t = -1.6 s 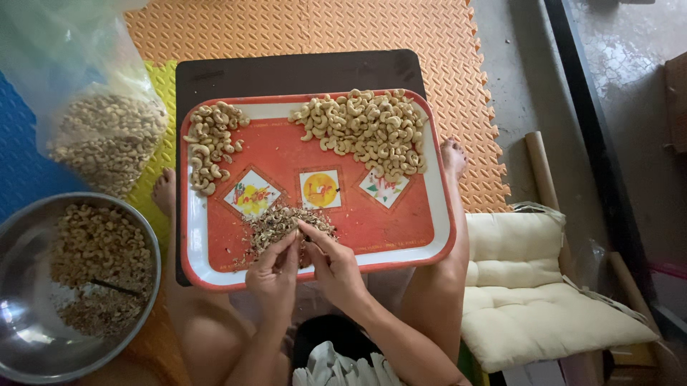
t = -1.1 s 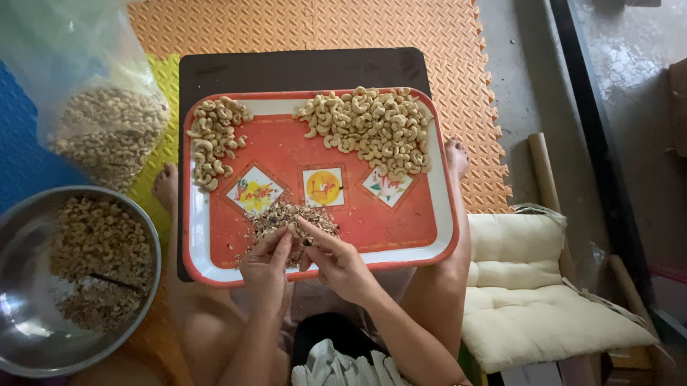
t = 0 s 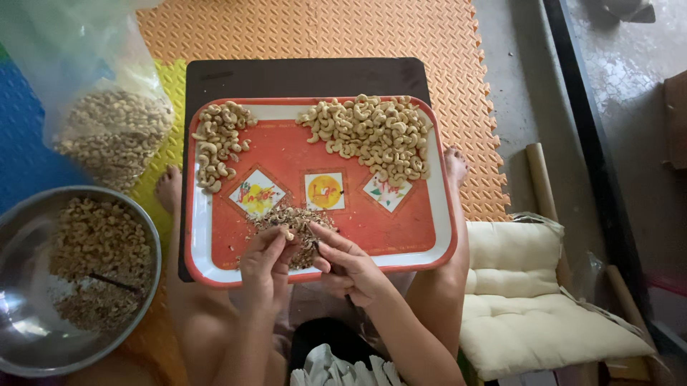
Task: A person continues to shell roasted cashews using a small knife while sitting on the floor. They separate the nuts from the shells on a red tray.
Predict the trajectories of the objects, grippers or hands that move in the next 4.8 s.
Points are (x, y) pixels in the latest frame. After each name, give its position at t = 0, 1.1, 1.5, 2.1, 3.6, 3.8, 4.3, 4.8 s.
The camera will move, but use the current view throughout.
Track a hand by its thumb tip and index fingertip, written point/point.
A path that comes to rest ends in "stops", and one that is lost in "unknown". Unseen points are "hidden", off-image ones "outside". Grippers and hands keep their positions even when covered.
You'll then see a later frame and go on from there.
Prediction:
small dark-handled knife: (335, 269) (320, 245) (310, 252) (308, 252) (311, 251) (311, 251) (312, 252) (315, 247)
cashew nut: (289, 235) (285, 233) (301, 238) (300, 234) (299, 234) (302, 234) (300, 237) (304, 233)
left hand: (282, 241)/(284, 234) (278, 242)/(286, 230) (293, 244)/(298, 234) (299, 248)/(301, 236) (292, 244)/(300, 238) (292, 247)/(299, 242) (298, 250)/(304, 244) (309, 249)/(309, 239)
right hand: (324, 253)/(310, 231) (324, 257)/(313, 229) (314, 265)/(303, 235) (313, 265)/(302, 237) (314, 263)/(303, 235) (316, 264)/(304, 236) (318, 265)/(302, 239) (318, 257)/(303, 234)

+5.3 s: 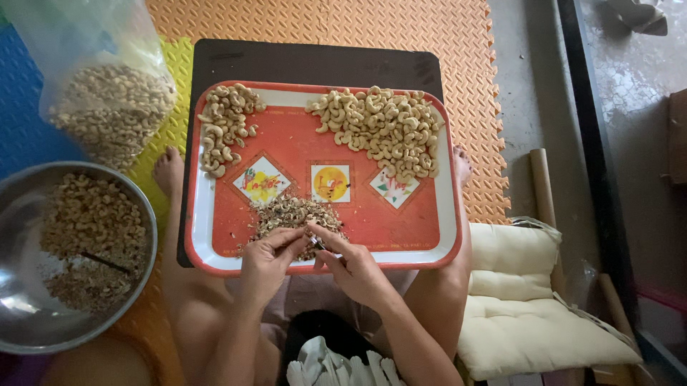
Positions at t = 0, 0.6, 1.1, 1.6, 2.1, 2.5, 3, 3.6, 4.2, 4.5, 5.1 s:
small dark-handled knife: (319, 244) (319, 245) (318, 242) (332, 238) (317, 242) (316, 239) (329, 231) (318, 241) (323, 232) stops
left hand: (308, 244)/(310, 235) (309, 248)/(311, 239) (309, 248)/(309, 240) (305, 240)/(308, 234) (305, 245)/(310, 235) (305, 243)/(310, 231) (309, 243)/(314, 232) (308, 243)/(307, 229) (310, 243)/(309, 231) (297, 236)/(299, 224) (300, 239)/(296, 228)
right hand: (323, 259)/(311, 229) (322, 258)/(309, 230) (321, 255)/(308, 230) (332, 250)/(321, 217) (320, 256)/(306, 230) (319, 251)/(308, 229) (329, 241)/(325, 214) (320, 254)/(308, 227) (325, 246)/(315, 222) (331, 243)/(322, 211) (331, 250)/(323, 221)

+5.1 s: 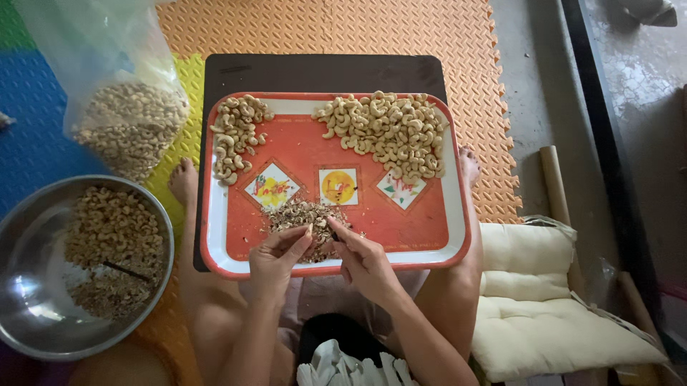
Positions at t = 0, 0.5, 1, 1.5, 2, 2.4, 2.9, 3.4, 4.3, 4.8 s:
small dark-handled knife: (336, 237) (329, 246) (331, 239) (353, 239) (321, 253) (314, 256) (315, 257) (314, 257) (315, 254) (321, 245)
cashew nut: (309, 229) (314, 231) (305, 225) (268, 233) (284, 235) (300, 244) stops
left hand: (309, 243)/(306, 233) (316, 247)/(310, 233) (304, 238)/(302, 228) (270, 247)/(257, 232) (290, 248)/(279, 235) (303, 254)/(294, 245) (308, 257)/(284, 229) (306, 255)/(284, 231) (305, 256)/(287, 233) (304, 253)/(290, 232)
right hand: (340, 252)/(331, 224) (331, 261)/(320, 229) (336, 255)/(328, 227) (344, 249)/(347, 237) (325, 265)/(311, 238) (319, 268)/(308, 241) (319, 267)/(306, 242) (323, 267)/(306, 243) (321, 266)/(305, 243) (326, 257)/(314, 233)

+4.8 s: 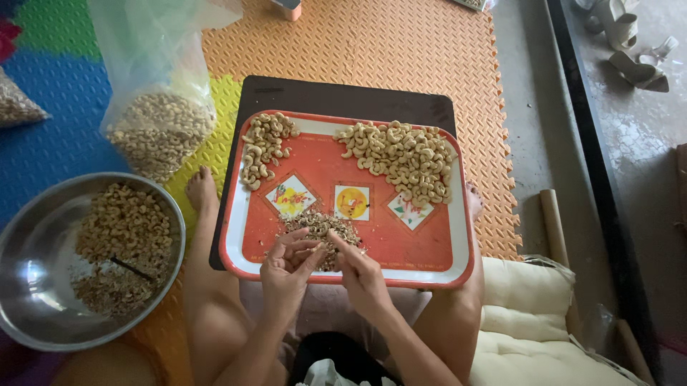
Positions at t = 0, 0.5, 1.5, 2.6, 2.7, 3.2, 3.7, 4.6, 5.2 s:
small dark-handled knife: (337, 252) (330, 259) (330, 258) (332, 261) (333, 261) (326, 259) (331, 256) (333, 256) (351, 277)

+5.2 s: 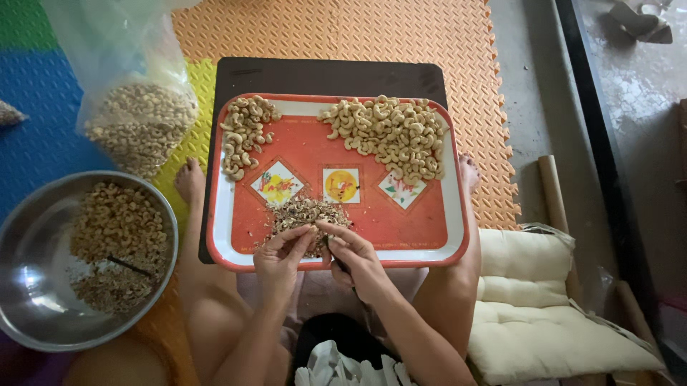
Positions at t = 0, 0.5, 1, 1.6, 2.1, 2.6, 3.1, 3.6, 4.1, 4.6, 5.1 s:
small dark-handled knife: (340, 264) (340, 266) (335, 267) (339, 264) (331, 245) (333, 263) (333, 263) (336, 225) (332, 238) (312, 238) (310, 241)
cashew nut: (315, 227) (311, 230) (309, 229) (314, 231) (307, 230) (310, 230) (311, 229) (274, 207) (270, 219) (283, 227) (293, 229)
left hand: (309, 240)/(307, 231) (307, 241)/(306, 235) (306, 241)/(305, 237) (308, 243)/(307, 238) (302, 241)/(303, 238) (307, 243)/(305, 242) (307, 245)/(307, 244) (270, 220)/(271, 212) (266, 237)/(271, 228) (276, 233)/(286, 224) (287, 236)/(294, 233)
right hand: (335, 245)/(321, 227) (332, 252)/(318, 230) (328, 250)/(313, 230) (334, 250)/(320, 232) (332, 250)/(320, 224) (329, 252)/(315, 229) (328, 250)/(314, 233) (340, 240)/(333, 214) (342, 252)/(320, 227) (318, 251)/(304, 222) (309, 247)/(295, 226)

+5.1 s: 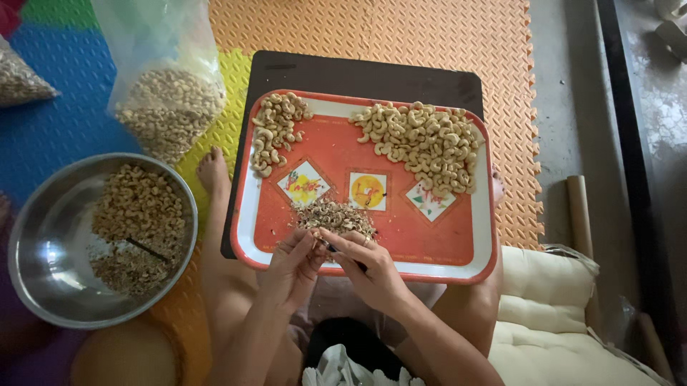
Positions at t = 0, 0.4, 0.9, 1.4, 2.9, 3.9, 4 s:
small dark-handled knife: (337, 252) (335, 253) (338, 243) (349, 237) (340, 247) (349, 238) (347, 237)
left hand: (310, 241)/(317, 239) (310, 241)/(314, 243) (313, 237)/(316, 239) (305, 236)/(316, 224) (314, 246)/(313, 237) (314, 246)/(311, 237) (319, 246)/(318, 241)
right hand: (335, 258)/(323, 235) (338, 259)/(321, 241) (338, 252)/(325, 232) (357, 249)/(338, 229) (344, 256)/(330, 232) (357, 252)/(340, 226) (360, 255)/(338, 230)

